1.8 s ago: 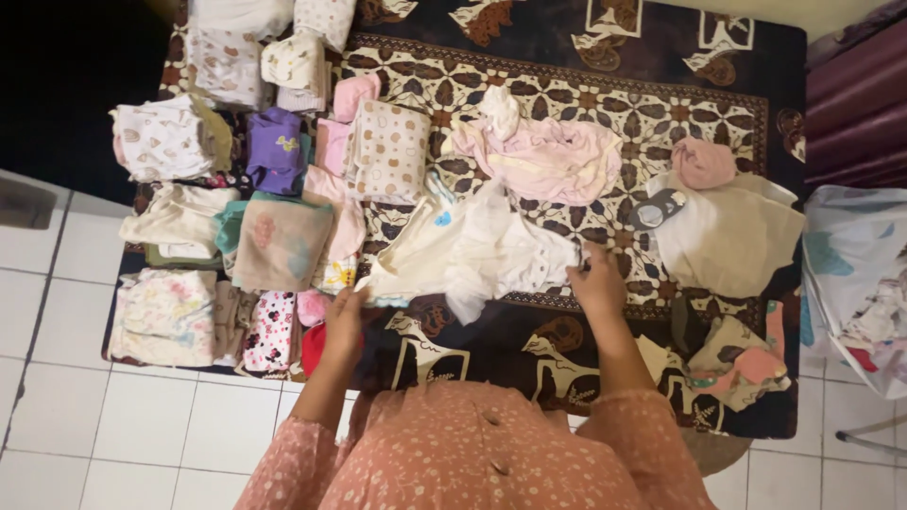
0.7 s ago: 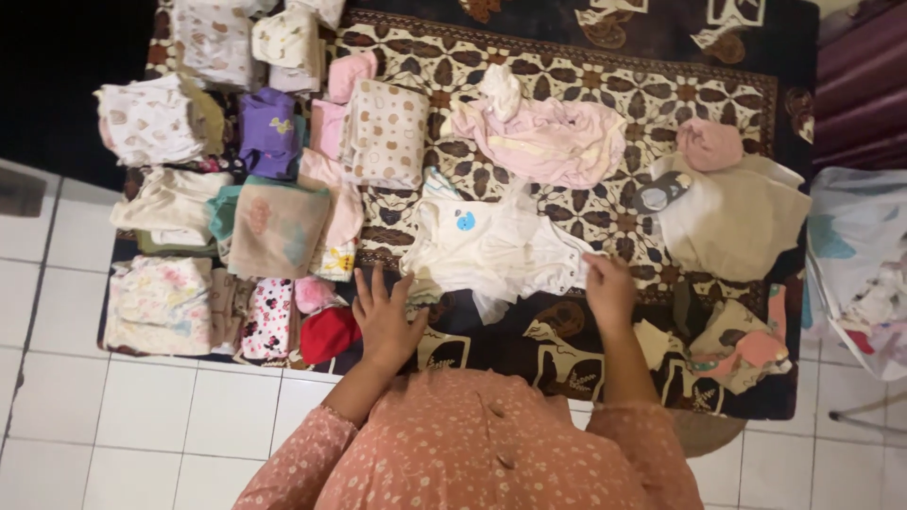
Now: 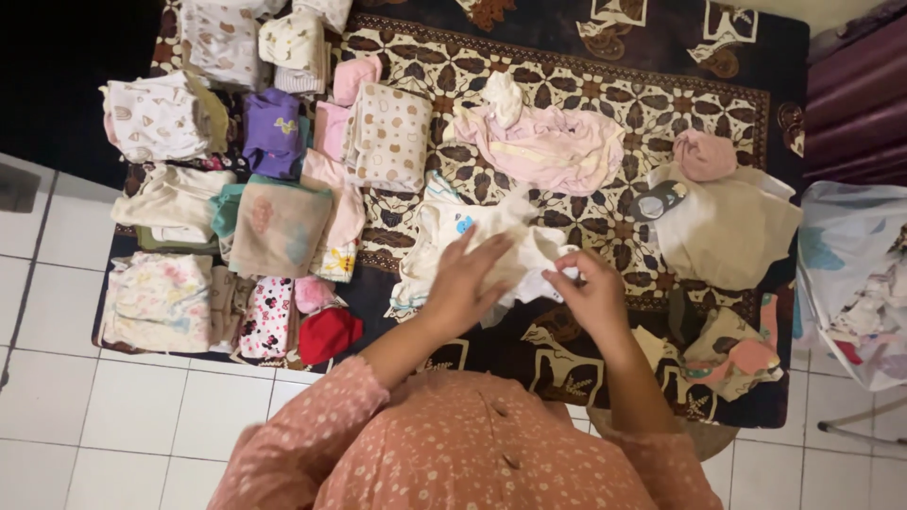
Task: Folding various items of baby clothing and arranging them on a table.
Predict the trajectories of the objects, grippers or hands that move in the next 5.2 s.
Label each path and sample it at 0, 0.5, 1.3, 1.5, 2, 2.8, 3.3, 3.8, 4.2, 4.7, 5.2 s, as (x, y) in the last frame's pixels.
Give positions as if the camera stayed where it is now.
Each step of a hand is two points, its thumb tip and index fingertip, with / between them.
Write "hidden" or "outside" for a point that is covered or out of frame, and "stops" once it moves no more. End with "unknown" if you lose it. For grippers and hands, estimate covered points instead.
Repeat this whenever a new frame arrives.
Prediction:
white baby bodysuit with tulle skirt: (499, 255) (496, 242) (505, 250) (511, 253) (503, 274) (492, 252) (485, 245) (496, 248) (497, 258) (495, 309) (491, 285)
left hand: (506, 288)/(508, 247) (510, 284)/(506, 277) (507, 278)/(493, 277) (512, 265)/(500, 261) (524, 265)/(514, 260) (540, 284)/(537, 279) (534, 300)/(534, 292) (539, 299)/(536, 296) (538, 300)/(533, 295) (540, 263)/(526, 260) (541, 270)/(524, 268)
right hand: (548, 272)/(559, 268) (547, 286)/(549, 258) (559, 298)/(547, 279) (584, 291)/(576, 280) (570, 293)/(572, 270) (559, 281)/(563, 276) (560, 286)/(563, 284) (564, 293)/(563, 290) (558, 293)/(552, 270) (550, 279)/(537, 257) (546, 294)/(549, 284)

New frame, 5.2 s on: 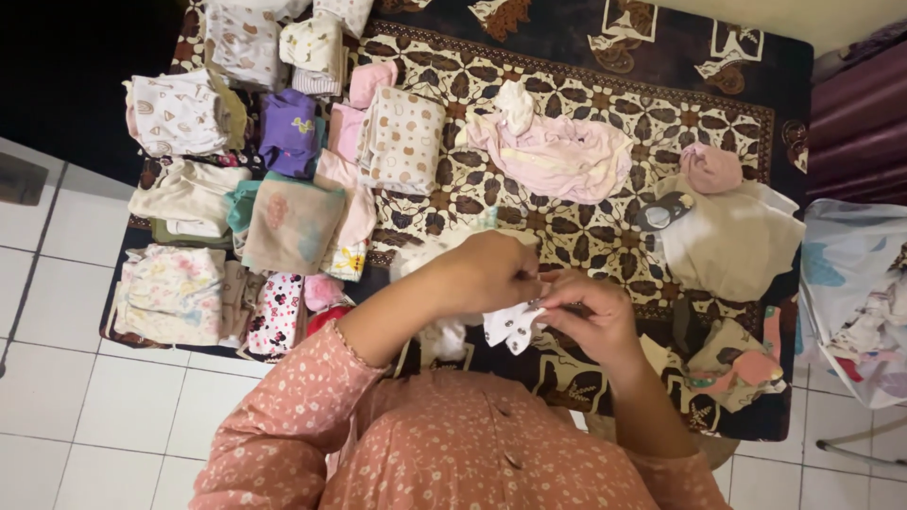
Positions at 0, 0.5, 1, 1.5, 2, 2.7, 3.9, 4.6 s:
white baby bodysuit with tulle skirt: (489, 305) (501, 320) (493, 292) (492, 278) (507, 313) (490, 278) (508, 312) (497, 270)
left hand: (539, 292)/(523, 288) (531, 314)/(536, 303) (529, 309)/(532, 305) (533, 311)/(534, 309) (538, 306)/(537, 299) (535, 309)/(530, 304) (547, 312)/(545, 308) (543, 310)/(547, 306)
right hand: (543, 316)/(547, 306) (557, 316)/(560, 308) (552, 311)/(557, 304) (553, 308)/(558, 291) (563, 307)/(566, 299) (559, 302)/(564, 281) (565, 304)/(570, 294) (563, 303)/(566, 289)

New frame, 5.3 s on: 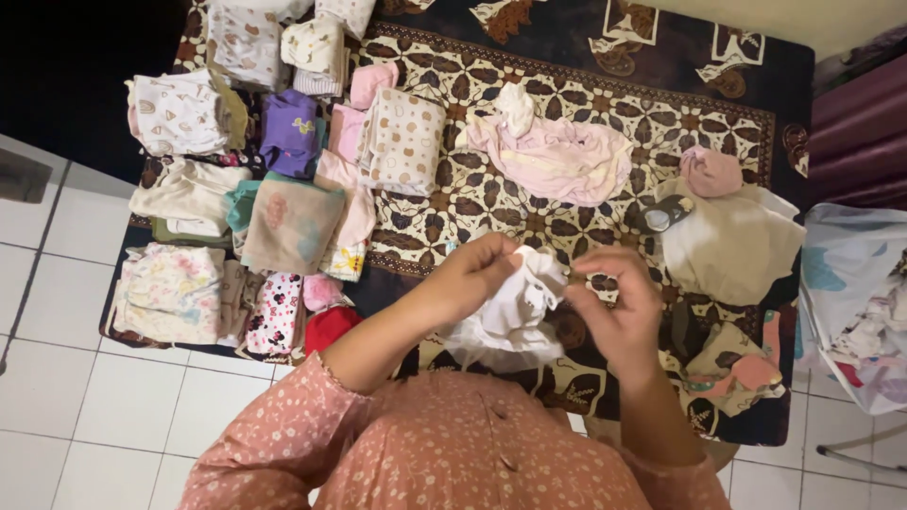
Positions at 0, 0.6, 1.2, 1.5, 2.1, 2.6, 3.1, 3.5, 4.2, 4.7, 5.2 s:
white baby bodysuit with tulle skirt: (507, 312) (497, 311) (500, 311) (500, 311) (501, 310) (499, 310) (497, 298) (498, 299) (496, 297) (492, 300) (492, 303)
left hand: (518, 263)/(521, 271) (519, 306)/(516, 305) (512, 275)/(518, 279) (511, 275)/(519, 272) (513, 278)/(518, 272) (517, 283)/(520, 272) (525, 297)/(521, 283) (527, 303)/(524, 288) (512, 266)/(509, 258) (510, 295)/(512, 292) (506, 280)/(509, 284)
right hand: (569, 276)/(581, 260) (560, 290)/(561, 276) (550, 290)/(548, 280) (551, 287)/(547, 279) (552, 287)/(545, 277) (540, 292)/(541, 283) (542, 299)/(543, 279) (542, 301)/(543, 290) (535, 292)/(540, 264) (539, 288)/(534, 276) (534, 284)/(536, 281)

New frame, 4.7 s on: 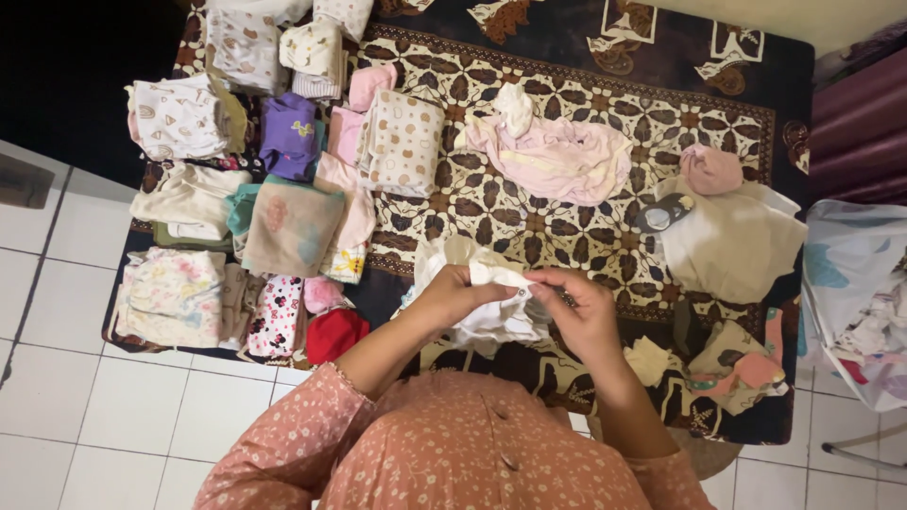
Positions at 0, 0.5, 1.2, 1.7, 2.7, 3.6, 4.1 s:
white baby bodysuit with tulle skirt: (489, 300) (489, 303) (489, 303) (489, 298) (490, 299) (496, 309) (504, 262)
left hand: (507, 295)/(509, 292) (503, 280)/(506, 284) (503, 280)/(507, 287) (509, 295)/(515, 289) (527, 300)/(529, 286) (491, 273)/(489, 247) (443, 265)/(413, 222)
right hand: (536, 288)/(531, 276) (531, 284)/(533, 281) (535, 283)/(529, 280) (535, 292)/(530, 281) (540, 297)/(533, 288) (554, 339)/(553, 316) (555, 310)/(571, 286)

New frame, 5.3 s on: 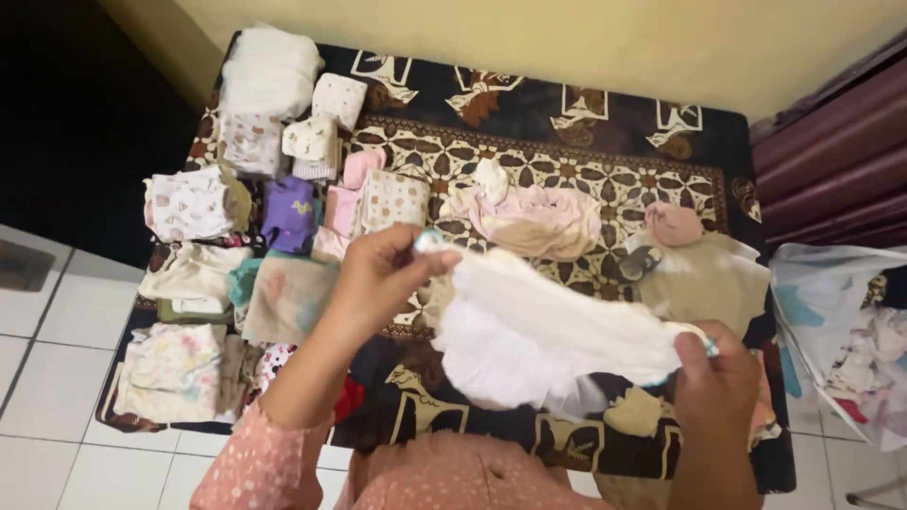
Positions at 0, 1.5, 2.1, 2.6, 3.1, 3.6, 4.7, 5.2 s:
white baby bodysuit with tulle skirt: (539, 329) (473, 329) (475, 340) (472, 356) (473, 356) (476, 361) (472, 360) (463, 355)
left hand: (452, 259)/(437, 256) (402, 401)/(405, 368) (398, 398)/(399, 379) (396, 403)/(395, 390) (424, 405)/(411, 376) (398, 445)/(410, 412) (404, 380)/(396, 368) (411, 385)/(412, 381)
right hand: (675, 333)/(670, 329) (518, 382)/(518, 357) (534, 374)/(522, 363) (539, 384)/(528, 377) (540, 373)/(529, 369) (539, 397)/(531, 388) (528, 381)/(527, 380) (495, 348)/(485, 328)

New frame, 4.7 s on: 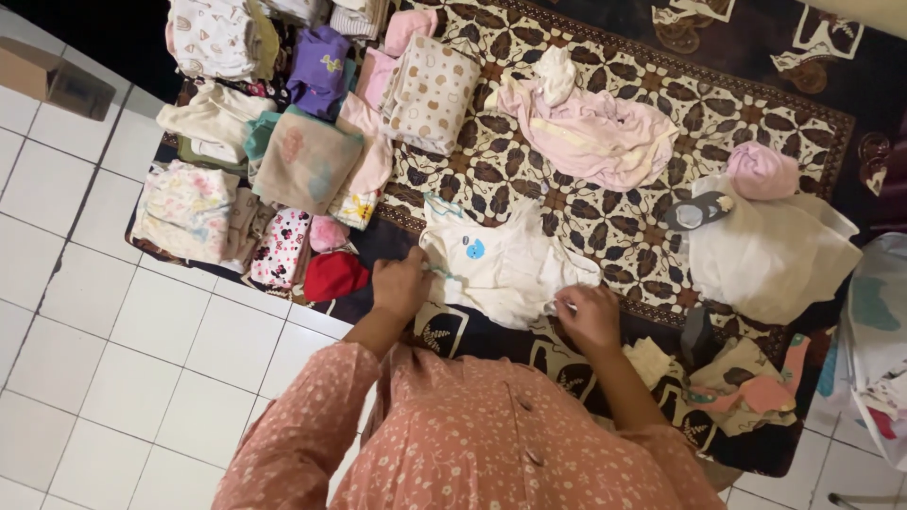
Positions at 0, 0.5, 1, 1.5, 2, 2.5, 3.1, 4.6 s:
white baby bodysuit with tulle skirt: (503, 269) (495, 262) (496, 277) (504, 285) (505, 284) (504, 282) (569, 285) (457, 93)
left hand: (429, 274)/(423, 260) (435, 280)/(437, 277) (431, 278)/(427, 264) (431, 276)/(424, 210) (422, 286)/(429, 272) (436, 287)/(426, 260) (553, 285)/(549, 262) (450, 81)/(440, 74)
right hand: (556, 303)/(556, 301) (532, 263)/(526, 239) (481, 240)/(474, 231) (479, 296)/(458, 280) (486, 313)/(487, 274) (486, 309)/(483, 272) (575, 293)/(581, 271) (592, 303)/(623, 265)

